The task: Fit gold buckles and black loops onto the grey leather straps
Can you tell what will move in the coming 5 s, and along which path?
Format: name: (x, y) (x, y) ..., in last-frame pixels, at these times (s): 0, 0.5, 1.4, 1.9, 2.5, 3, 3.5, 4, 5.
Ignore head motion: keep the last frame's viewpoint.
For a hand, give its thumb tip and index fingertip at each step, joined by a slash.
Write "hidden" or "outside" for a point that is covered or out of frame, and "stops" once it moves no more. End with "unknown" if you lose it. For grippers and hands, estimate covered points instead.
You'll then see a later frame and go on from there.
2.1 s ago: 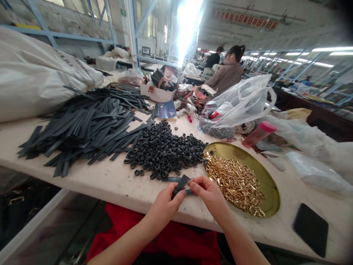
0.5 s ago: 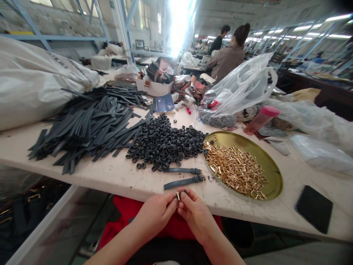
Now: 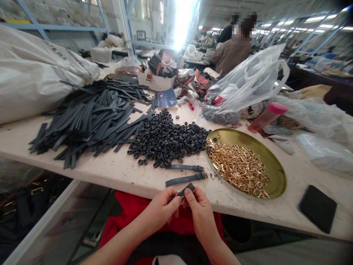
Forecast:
grey leather strap: (183, 193) (182, 196) (172, 186) (168, 169) (177, 191) (176, 192) (177, 184) (176, 188) (175, 195)
gold buckle: (180, 196) (177, 197) (169, 182) (173, 187) (178, 193) (179, 193) hidden hidden (183, 191)
small black loop: hidden hidden (179, 159) (179, 158) (184, 189) (186, 189) (187, 181) (181, 185) hidden
left hand: (183, 197)/(181, 204) (179, 201)/(177, 208) (175, 187)/(174, 185) (169, 171)/(169, 176) (178, 195)/(182, 188) (175, 196)/(179, 193) (176, 185)/(174, 190) (177, 188)/(177, 194) (177, 194)/(173, 194)
right hand: (186, 190)/(185, 197) (182, 197)/(184, 200) (180, 177)/(178, 184) (181, 160)/(181, 163) (184, 186)/(182, 185) (181, 189)/(182, 187) (190, 182)/(188, 179) (183, 186)/(182, 178) (182, 193)/(182, 195)

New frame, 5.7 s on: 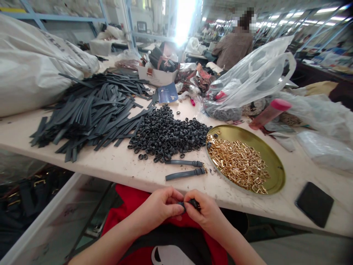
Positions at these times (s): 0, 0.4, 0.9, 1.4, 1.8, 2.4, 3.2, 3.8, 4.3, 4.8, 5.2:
grey leather strap: (183, 205) (185, 200) (182, 167) (184, 164) stops
grey leather strap: hidden hidden hidden (121, 128) (160, 174) (153, 189) (176, 177) (176, 191) (177, 177) (176, 172) (183, 177)
small black loop: hidden hidden hidden hidden (179, 156) (179, 153) (195, 165) (186, 183) hidden hidden hidden
left hand: (185, 209)/(185, 204) (183, 204)/(186, 208) (162, 153)/(163, 150) (120, 131)/(121, 132) (136, 171)/(133, 170) (164, 177)/(171, 174) (178, 178)/(178, 184) (178, 192)/(179, 201) (178, 176)/(179, 175) (179, 170)/(178, 176) (186, 178)/(185, 183)
right hand: (186, 204)/(186, 207) (189, 198)/(187, 201) (194, 163)/(195, 160) (196, 166)/(198, 157) (188, 177)/(186, 174) (181, 154)/(182, 155) (197, 162)/(196, 164) (186, 177)/(186, 182) (194, 165)/(195, 158) unknown

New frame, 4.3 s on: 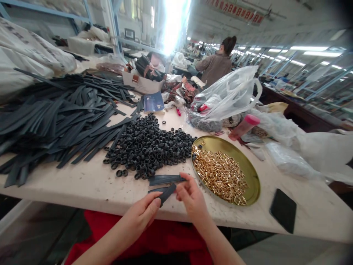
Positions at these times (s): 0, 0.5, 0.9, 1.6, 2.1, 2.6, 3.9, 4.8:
grey leather strap: (160, 200) (159, 194) (167, 201) (160, 198) (164, 199) (164, 207) (163, 207) (161, 204)
gold buckle: hidden hidden (206, 164) (174, 192) (176, 200) (177, 205) hidden hidden
left hand: (161, 200)/(162, 197) (163, 193)/(161, 199) (171, 203)/(170, 208) (172, 191)/(170, 196) (172, 200)/(171, 208) (177, 208)/(176, 216) (167, 210)/(167, 214) (168, 204)/(170, 209)

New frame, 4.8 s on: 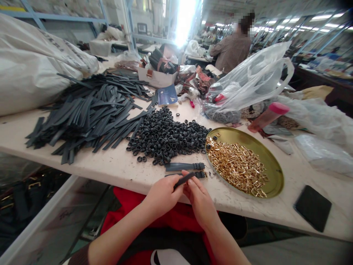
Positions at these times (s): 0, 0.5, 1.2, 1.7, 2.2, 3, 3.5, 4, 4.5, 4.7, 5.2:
grey leather strap: (178, 184) (179, 186) (180, 194) (178, 193) (173, 183) (180, 188) (179, 196) (182, 197) (184, 189) (182, 183) (180, 173)
gold buckle: hidden (188, 187) (191, 196) (188, 196) (188, 184) (190, 181) (183, 191) (184, 196) (182, 189) (182, 182) (181, 186)
left hand: (184, 185)/(185, 189) (189, 189)/(189, 194) (190, 197)/(195, 201) (188, 197)/(196, 198) (183, 186)/(184, 185) (180, 190)/(185, 194) (184, 199)/(184, 200) (186, 200)/(182, 205) (183, 193)/(180, 199) (188, 188)/(180, 191) (182, 175)/(181, 179)
right hand: (189, 180)/(183, 172) (189, 180)/(188, 177) (189, 182)/(184, 183) (187, 185)/(181, 189) (192, 181)/(187, 178) (191, 181)/(189, 178) (187, 192)/(185, 191) (190, 191)/(187, 198) (186, 189)/(186, 193) (186, 185)/(186, 190) (204, 148)/(204, 151)

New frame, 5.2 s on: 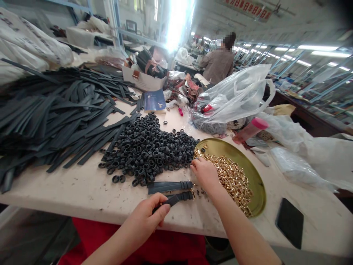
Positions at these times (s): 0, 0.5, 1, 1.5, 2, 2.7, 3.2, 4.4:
grey leather strap: (165, 204) (171, 211) (163, 245) (163, 238) (166, 226) (170, 247) outside (178, 199)
gold buckle: (166, 227) (166, 235) (165, 245) (166, 234) (181, 215) hidden hidden hidden
small black loop: (192, 165) (185, 205) (177, 236) (170, 238) (170, 222) hidden hidden hidden
left hand: (168, 207)/(167, 212) (175, 212)/(175, 219) (166, 251)/(173, 238) (163, 237)/(164, 222) (171, 227)/(169, 223) (177, 258)/(173, 251) outside (176, 208)/(181, 195)
right hand: (193, 166)/(193, 169) (186, 204)/(186, 209) (175, 240)/(175, 230) (172, 228)/(164, 228) (173, 214)/(180, 221) (173, 237)/(175, 238) outside (189, 202)/(185, 198)

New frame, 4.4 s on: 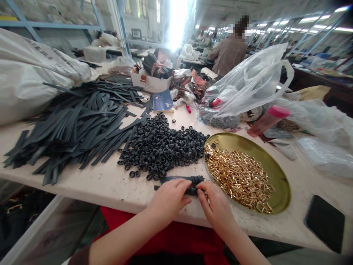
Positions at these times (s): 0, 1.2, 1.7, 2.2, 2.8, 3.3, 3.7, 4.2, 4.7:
grey leather strap: hidden hidden hidden (86, 142) (168, 216) (161, 204) (155, 208) (174, 202) (180, 203)
small black loop: hidden hidden hidden hidden hidden (185, 163) (185, 170) (187, 189) (183, 202)
left hand: (186, 199)/(190, 187) outside (22, 184)/(31, 180) (89, 138)/(85, 136) (156, 192)/(166, 184) (166, 187)/(168, 188) (163, 200)/(168, 190) (177, 201)/(176, 214) (181, 202)/(182, 199)

